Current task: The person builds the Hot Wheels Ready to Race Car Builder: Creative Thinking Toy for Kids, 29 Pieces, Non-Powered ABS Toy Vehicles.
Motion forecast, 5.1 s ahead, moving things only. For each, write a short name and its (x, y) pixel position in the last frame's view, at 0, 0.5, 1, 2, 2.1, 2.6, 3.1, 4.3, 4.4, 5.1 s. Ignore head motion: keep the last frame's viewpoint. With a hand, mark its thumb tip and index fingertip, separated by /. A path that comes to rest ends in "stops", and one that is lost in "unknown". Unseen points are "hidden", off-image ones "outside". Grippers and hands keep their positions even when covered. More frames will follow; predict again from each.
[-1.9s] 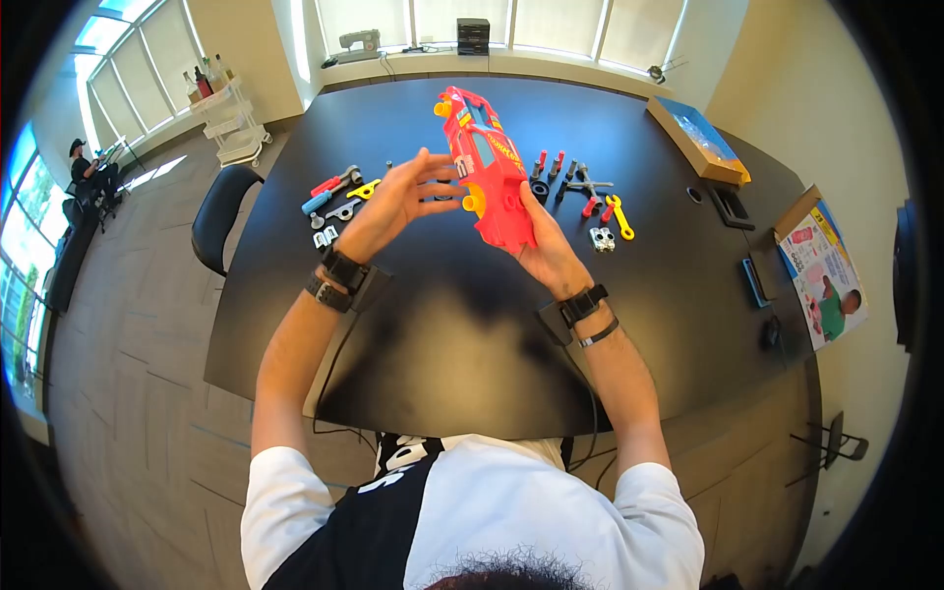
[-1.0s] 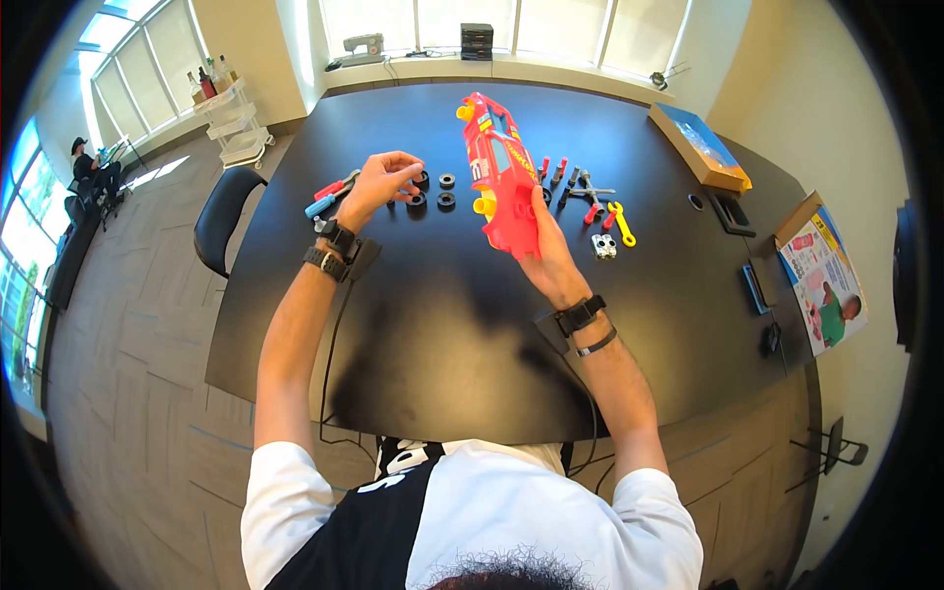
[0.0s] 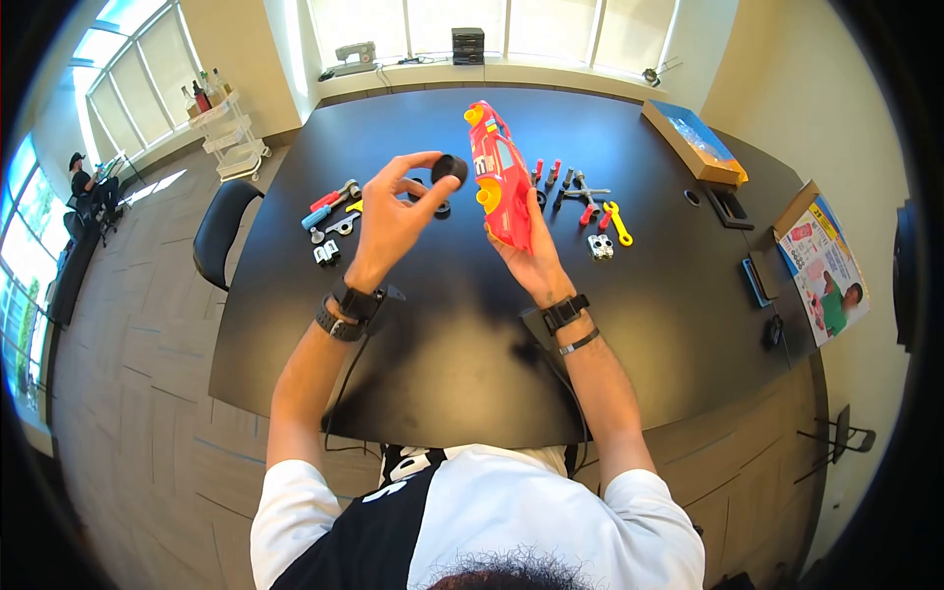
red toy car body: (501, 176) (497, 175) (510, 186) (508, 202) (507, 203) (506, 207) (510, 204) (511, 206) (514, 201) (515, 195)
black toy tire: (450, 171) (479, 195) (497, 216) (498, 233) (496, 235) (495, 238) (498, 233) (502, 238) (506, 235) (506, 226)
black wheel rim ring: (441, 209) (441, 209) (441, 209) (441, 209) (441, 209) (441, 208) (463, 203) (500, 238) (503, 236) (511, 237)
left hand: (450, 177)/(437, 154) (483, 210)/(473, 176) (451, 220)/(431, 233) (438, 202)/(433, 188) (445, 202)/(436, 185) (444, 207)/(436, 194) (466, 206)/(459, 181) (495, 243)/(500, 206) (497, 246)/(496, 206) (392, 158)/(384, 150)
right hand: (536, 186)/(500, 183) (534, 188)/(495, 182) (547, 202)/(513, 198) (545, 215)/(513, 214) (543, 214)/(511, 213) (540, 218)/(508, 218) (544, 216)/(512, 214) (545, 215)/(509, 215) (545, 215)/(509, 213) (546, 213)/(516, 210)

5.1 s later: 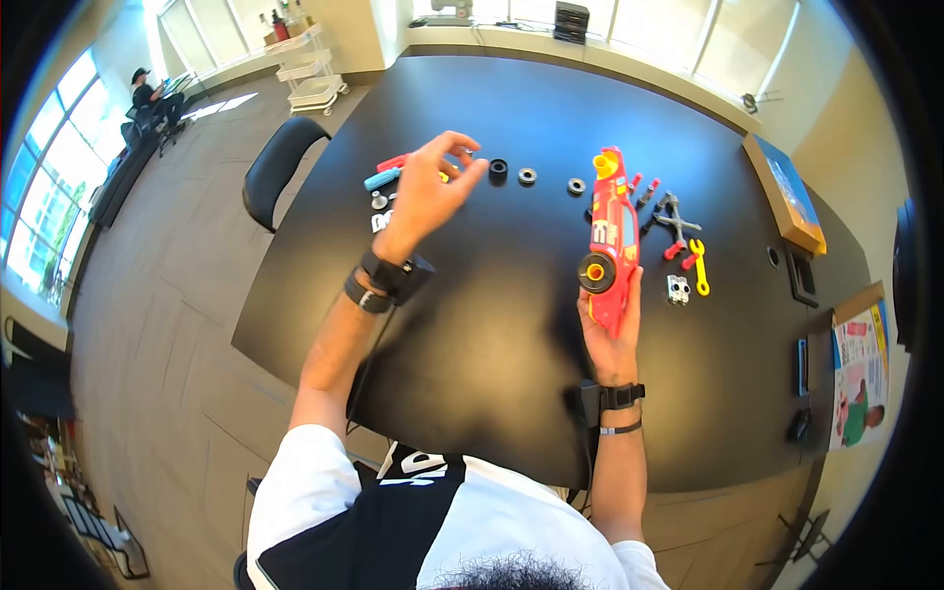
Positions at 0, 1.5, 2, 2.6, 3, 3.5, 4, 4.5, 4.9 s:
black toy bolt: hidden (583, 268) (600, 278) (598, 277) (596, 278) (593, 276) (601, 281) (594, 276) (600, 264)
left hand: (483, 162)/(475, 149) (585, 277)/(600, 243) (592, 281)/(616, 244) (586, 272)/(576, 245) (593, 276)/(576, 249) (585, 268)/(586, 253) (603, 284)/(607, 261) (591, 280)/(592, 260) (569, 307)/(554, 282)

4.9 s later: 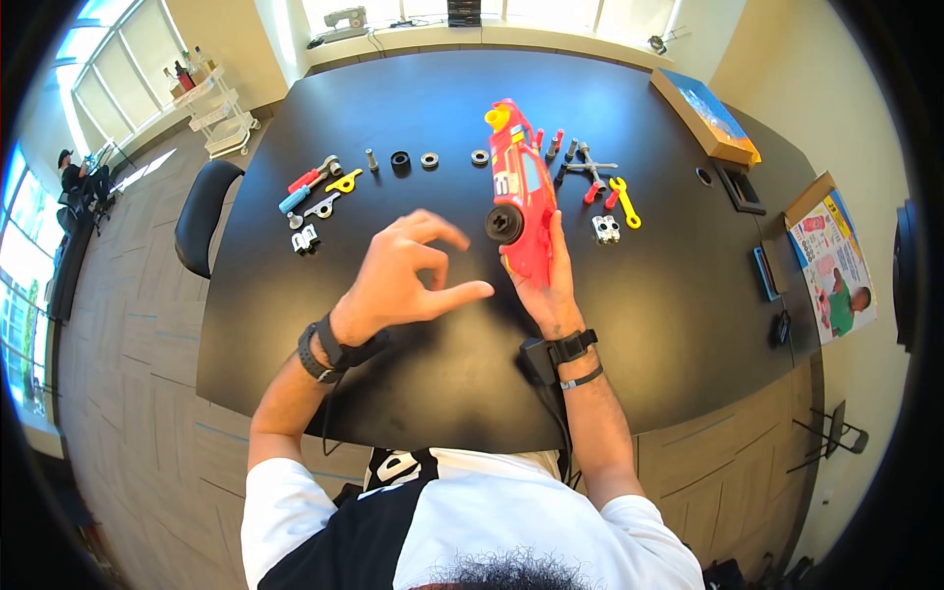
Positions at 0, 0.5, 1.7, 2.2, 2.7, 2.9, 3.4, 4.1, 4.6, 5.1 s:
black toy bolt: (499, 223) (504, 233) (513, 228) (506, 240) (504, 237) (504, 239) (503, 239) (506, 240) (518, 234) (509, 239)
black toy tire: (401, 159) (401, 160) (498, 118) (484, 118) (485, 119) (485, 115) stops
gray wheel rim ring: (429, 159) (429, 159) (429, 159) (431, 160) (454, 103) (476, 115) (480, 115) (480, 114) (497, 112) (489, 117)
left hand: (470, 271)/(448, 250) (403, 156)/(394, 139) (438, 127)/(430, 131) (430, 164)/(423, 153) (457, 121)/(449, 95) (471, 132)/(467, 97) (477, 129)/(478, 96) (471, 129)/(483, 96) (417, 106)/(409, 100) (371, 158)/(374, 156)

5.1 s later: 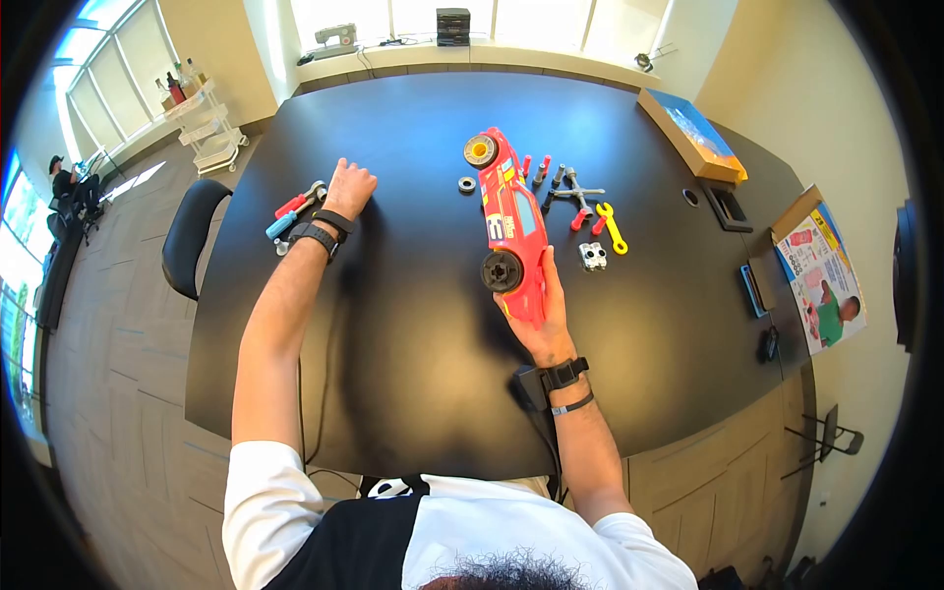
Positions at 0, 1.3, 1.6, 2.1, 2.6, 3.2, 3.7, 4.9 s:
red toy car body: (513, 223) (509, 221) (507, 223) (506, 223) (504, 222) (508, 222) (500, 225) (455, 210)
left hand: (358, 186)/(361, 184) (451, 145)/(445, 131) (458, 156)/(455, 140) (467, 152)/(463, 116) (457, 149)/(459, 123) (466, 150)/(465, 133) (464, 151)/(462, 139) (424, 186)/(458, 190)
right hand: (552, 243)/(514, 236) (550, 243)/(509, 233) (547, 242)/(509, 234) (544, 242)/(507, 235) (545, 241)/(506, 234) (546, 240)/(506, 234) (543, 240)/(503, 234) (500, 240)/(497, 210)

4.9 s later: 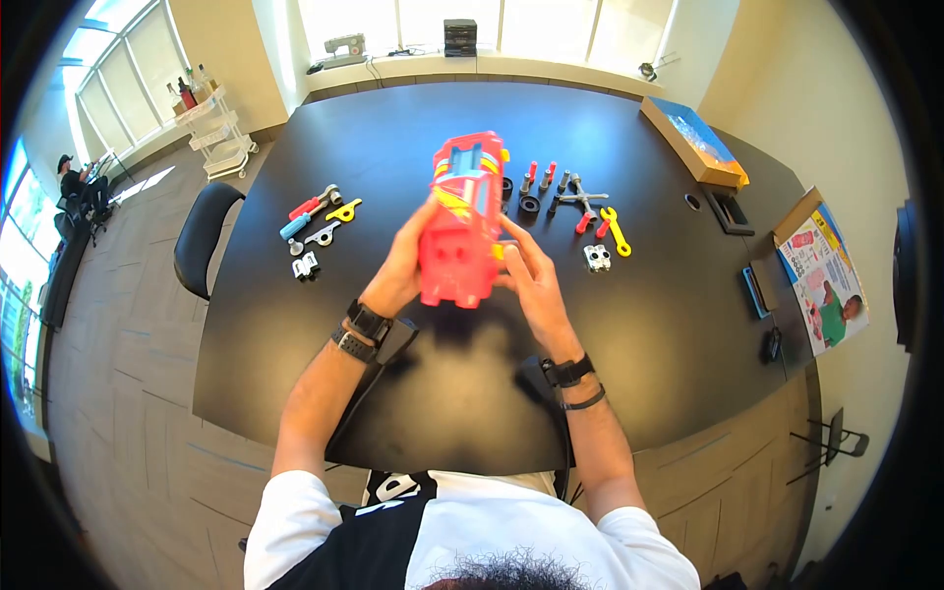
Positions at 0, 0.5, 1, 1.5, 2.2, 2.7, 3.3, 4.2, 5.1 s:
red toy car body: (463, 214) (417, 203) (408, 206) (404, 220) (403, 211) (394, 208) (389, 204) hidden (390, 203)
black toy tire: (528, 206) (528, 206) (523, 204) (431, 241) (428, 243) (418, 238) (413, 236) hidden (414, 236)
black wheel rim ring: hidden (495, 208) (495, 208) (495, 208) (495, 208) (493, 204) (416, 235) stops
left hand: (434, 192)/(466, 196) (386, 192)/(427, 193) (375, 199)/(416, 199) (373, 213)/(412, 207) (365, 205)/(399, 196) (356, 204)/(393, 193) (352, 200)/(391, 189) unknown
right hand: (506, 242)/(503, 215) (536, 205)/(538, 198) (520, 208)/(537, 200) (435, 255)/(442, 226) (502, 205)/(505, 208) (487, 204)/(497, 190) (414, 247)/(416, 213) (418, 247)/(415, 216) (408, 245)/(420, 225)

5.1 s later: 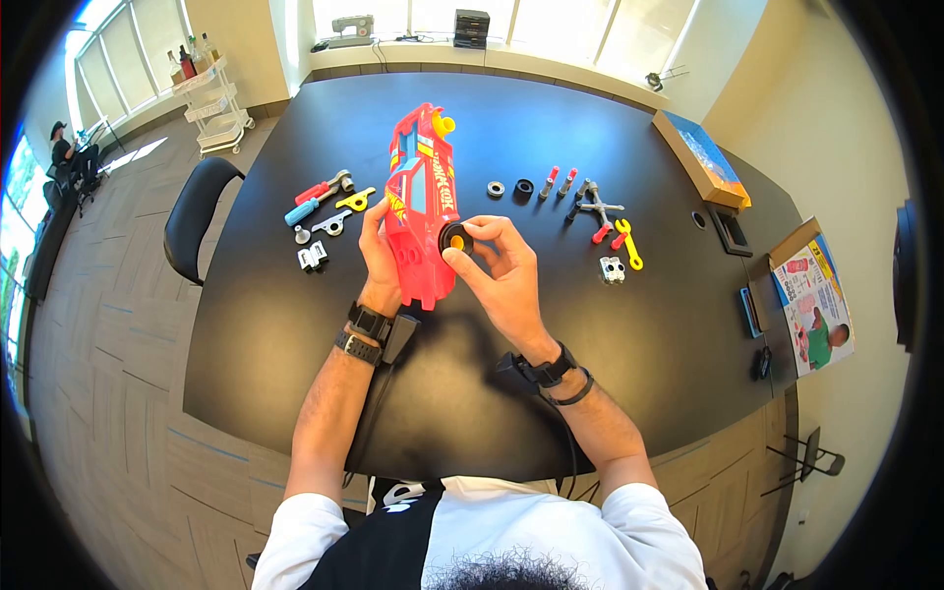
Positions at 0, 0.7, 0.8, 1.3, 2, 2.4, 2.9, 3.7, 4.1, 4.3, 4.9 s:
black toy bolt: (571, 214) (571, 214) (571, 214) (571, 214) (571, 214) (569, 219) (551, 228) (463, 238) (464, 238) (463, 236) (472, 244)
right hand: (448, 250)/(462, 230) (445, 253)/(459, 224) (452, 257)/(459, 226) (451, 258)/(464, 234) (492, 247)/(490, 266) (573, 205)/(574, 185) (553, 228)/(551, 225) (476, 237)/(485, 219) (488, 231)/(490, 221) (489, 236)/(492, 225) (479, 254)/(483, 236)

